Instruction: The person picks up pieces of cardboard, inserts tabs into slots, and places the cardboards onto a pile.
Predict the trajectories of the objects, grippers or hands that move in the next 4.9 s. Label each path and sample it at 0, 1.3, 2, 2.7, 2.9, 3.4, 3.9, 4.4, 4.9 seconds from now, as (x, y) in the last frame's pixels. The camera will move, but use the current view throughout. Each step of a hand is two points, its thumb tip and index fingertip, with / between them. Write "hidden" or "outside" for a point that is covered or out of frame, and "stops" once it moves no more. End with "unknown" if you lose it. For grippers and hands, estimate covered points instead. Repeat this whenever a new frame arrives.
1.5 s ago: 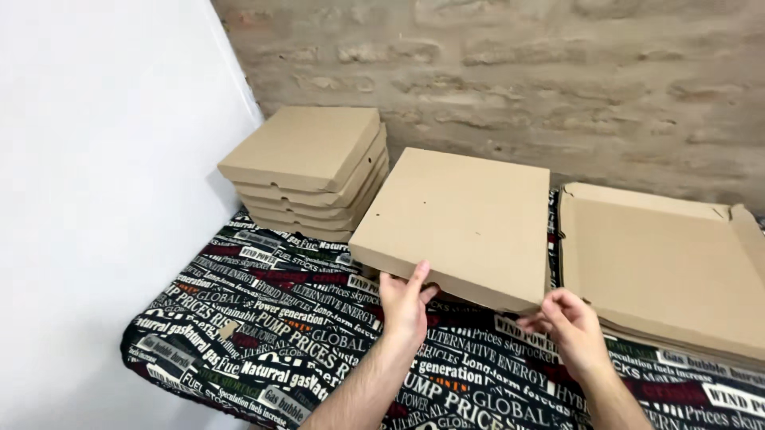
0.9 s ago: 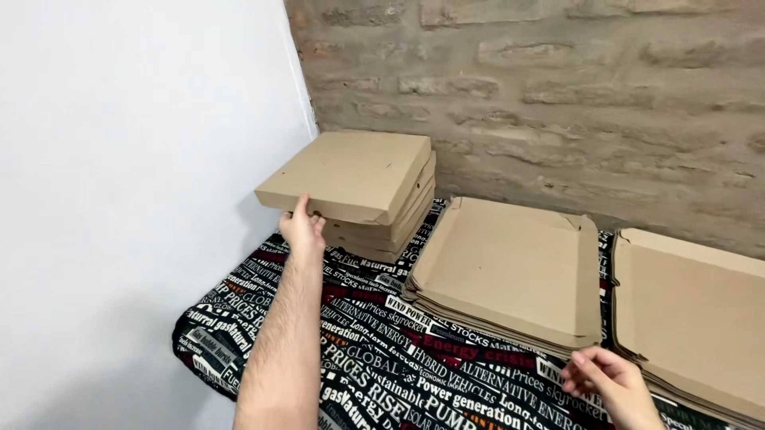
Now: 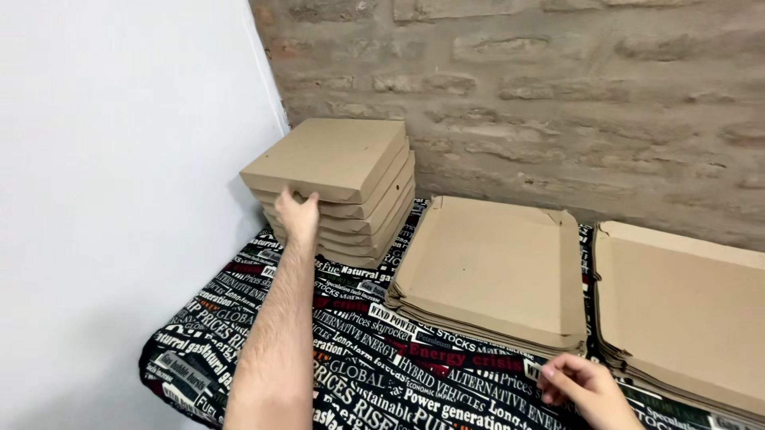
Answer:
cardboard pizza box base: (490, 265) (509, 247) (556, 304) (608, 300) (611, 296) (609, 290) (609, 291) (607, 288) (606, 295)
left hand: (316, 194)/(285, 185) (506, 292)/(505, 290) (514, 356)/(501, 323) (529, 367)/(521, 358) (530, 357)/(522, 354) (520, 358)/(527, 340) (522, 357)/(521, 342) (532, 363)/(527, 361) (536, 368)/(529, 354)
right hand: (545, 372)/(538, 380) (604, 339)/(586, 345) (641, 341)/(627, 342) (652, 341)/(648, 352) (649, 343)/(645, 342) (638, 342)/(637, 340) (637, 342)/(637, 339) (627, 342)/(629, 339) (628, 342)/(625, 341)

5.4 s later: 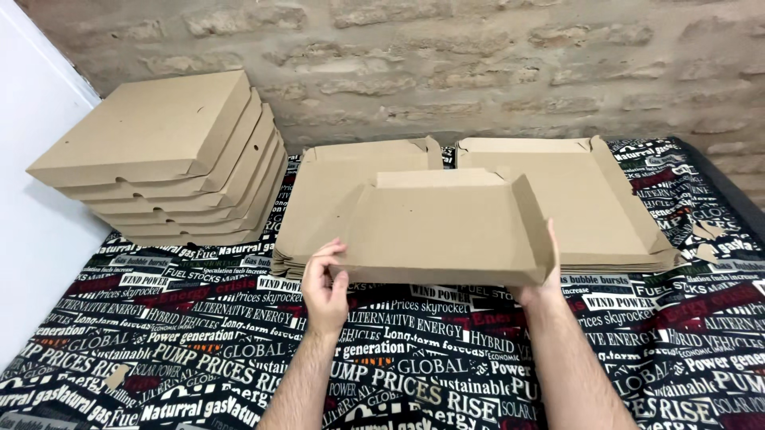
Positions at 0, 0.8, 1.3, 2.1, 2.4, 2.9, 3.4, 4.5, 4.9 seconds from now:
cardboard pizza box base: (440, 227) (433, 230) (433, 206) (418, 235) (423, 247) (419, 239) (418, 231) (376, 215) (368, 214)
left hand: (344, 267)/(344, 266) (355, 260)/(330, 243) (370, 262)/(356, 247) (331, 250)/(323, 242) (327, 252)/(324, 246) (305, 248)/(333, 250) (310, 242)/(326, 239) (316, 249)/(299, 247) (321, 253)/(302, 248)
right hand: (551, 233)/(513, 230) (503, 237)/(507, 238) (470, 249)/(478, 238) (553, 221)/(514, 225) (505, 234)/(499, 231) (511, 232)/(505, 232) (514, 230)/(510, 233) (443, 268)/(456, 227) (446, 266)/(443, 244)

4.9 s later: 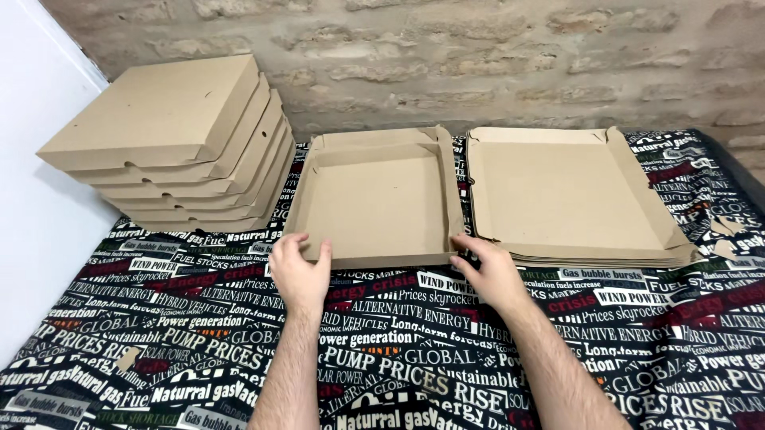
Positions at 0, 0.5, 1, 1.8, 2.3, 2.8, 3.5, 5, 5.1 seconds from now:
notched cardboard pizza box lid: (562, 191) (562, 191) (564, 190) (565, 186) (562, 196) (563, 197) (579, 195) (618, 179) (620, 170)
left hand: (328, 244)/(309, 238) (353, 251)/(347, 247) (353, 251)/(351, 252) (353, 252)/(352, 255) (406, 265)/(404, 263) (484, 238)/(482, 229) (500, 232)/(500, 229) (502, 241)/(497, 222) (499, 235)/(491, 218)
right hand: (454, 260)/(452, 237) (495, 254)/(500, 235) (510, 251)/(508, 245) (529, 232)/(526, 227) (555, 222)/(555, 209) (540, 227)/(540, 219) (541, 227)/(536, 222) (509, 243)/(514, 242) (495, 254)/(501, 258)

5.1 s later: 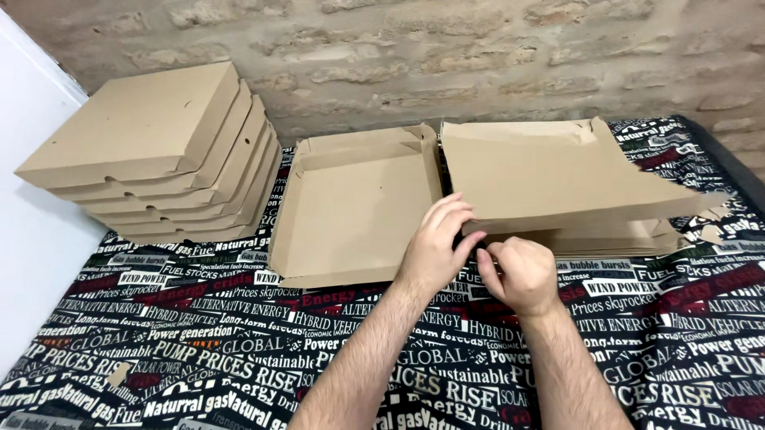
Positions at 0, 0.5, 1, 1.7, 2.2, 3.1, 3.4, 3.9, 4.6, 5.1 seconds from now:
notched cardboard pizza box lid: (547, 179) (462, 162) (448, 215) (484, 176) (488, 170) (474, 179) (469, 212) (465, 189) (475, 197) (475, 193)
left hand: (484, 232)/(475, 215) (361, 246)/(352, 238) (326, 252)/(323, 238) (417, 270)/(411, 266) (414, 266)/(409, 266) (390, 260)/(384, 257) (357, 264)/(360, 261) (445, 297)/(433, 270) (437, 289)/(429, 292) (436, 283)/(433, 283)
right hand: (482, 251)/(488, 255) (573, 210)/(566, 209) (529, 217)/(537, 223) (511, 222)/(520, 217) (509, 222)/(519, 214) (634, 227)/(559, 185) (559, 200)/(531, 212) (515, 226)/(520, 217) (523, 220)/(523, 216) (510, 228)/(517, 219)

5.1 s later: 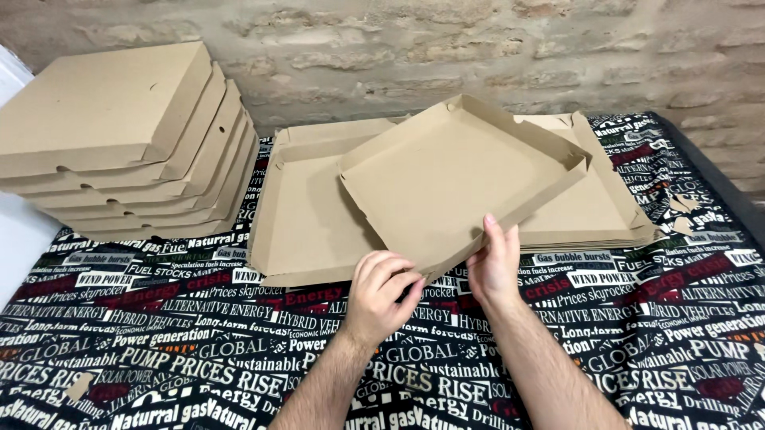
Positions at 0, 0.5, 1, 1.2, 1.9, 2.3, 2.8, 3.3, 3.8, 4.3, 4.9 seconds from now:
cardboard pizza box base: (325, 217) (325, 217) (325, 217) (325, 217) (325, 217) (325, 217) (325, 217) (325, 217) (325, 217) (325, 217) (308, 218)
notched cardboard pizza box lid: (460, 185) (460, 175) (426, 175) (435, 202) (448, 193) (465, 178) (465, 181) (471, 172) (513, 162) (464, 191) (554, 144)
left hand: (422, 277)/(420, 277) (385, 250)/(367, 233) (339, 240)/(334, 232) (330, 241)/(331, 231) (312, 232)/(302, 221) (433, 283)/(429, 274) (423, 277)/(419, 277) (419, 275)/(415, 277) (298, 299)/(248, 245) (296, 295)/(258, 254) (277, 274)/(256, 251)
right hand: (493, 221)/(499, 211) (504, 223)/(507, 210) (583, 218)/(513, 195) (587, 198)/(531, 186) (546, 211)/(535, 215) (507, 220)/(505, 221) (507, 217)/(503, 217) (508, 220)/(507, 219) (585, 206)/(573, 195) (535, 205)/(531, 211) (606, 201)/(613, 193)

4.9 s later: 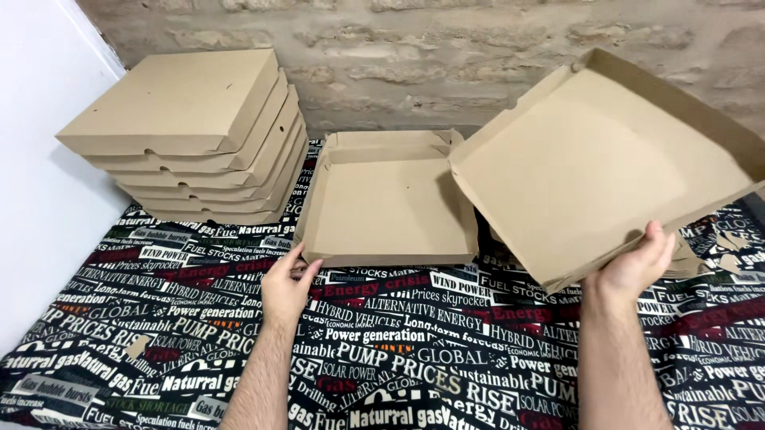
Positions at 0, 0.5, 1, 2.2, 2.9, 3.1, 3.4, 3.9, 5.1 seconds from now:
cardboard pizza box base: (390, 207) (391, 205) (381, 202) (364, 212) (337, 248) hidden hidden hidden hidden
notched cardboard pizza box lid: (604, 167) (606, 108) (503, 108) (385, 145) (388, 190) (388, 199) (392, 198) (395, 201) (393, 206)
left hand: (320, 267)/(302, 243) (327, 269)/(315, 249) (329, 267)/(309, 244) (332, 269)/(316, 250) (328, 267)/(318, 253) (326, 266)/(318, 255) (330, 270)/(315, 257) (328, 268)/(313, 240) (312, 260)/(306, 251)
right hand: (654, 227)/(662, 220) (620, 166)/(652, 148) (513, 144)/(541, 111) (404, 162)/(409, 135) (392, 233)/(385, 211) (396, 255)/(383, 232) (398, 259)/(384, 236) (469, 213)/(471, 202) (468, 243)/(480, 252)

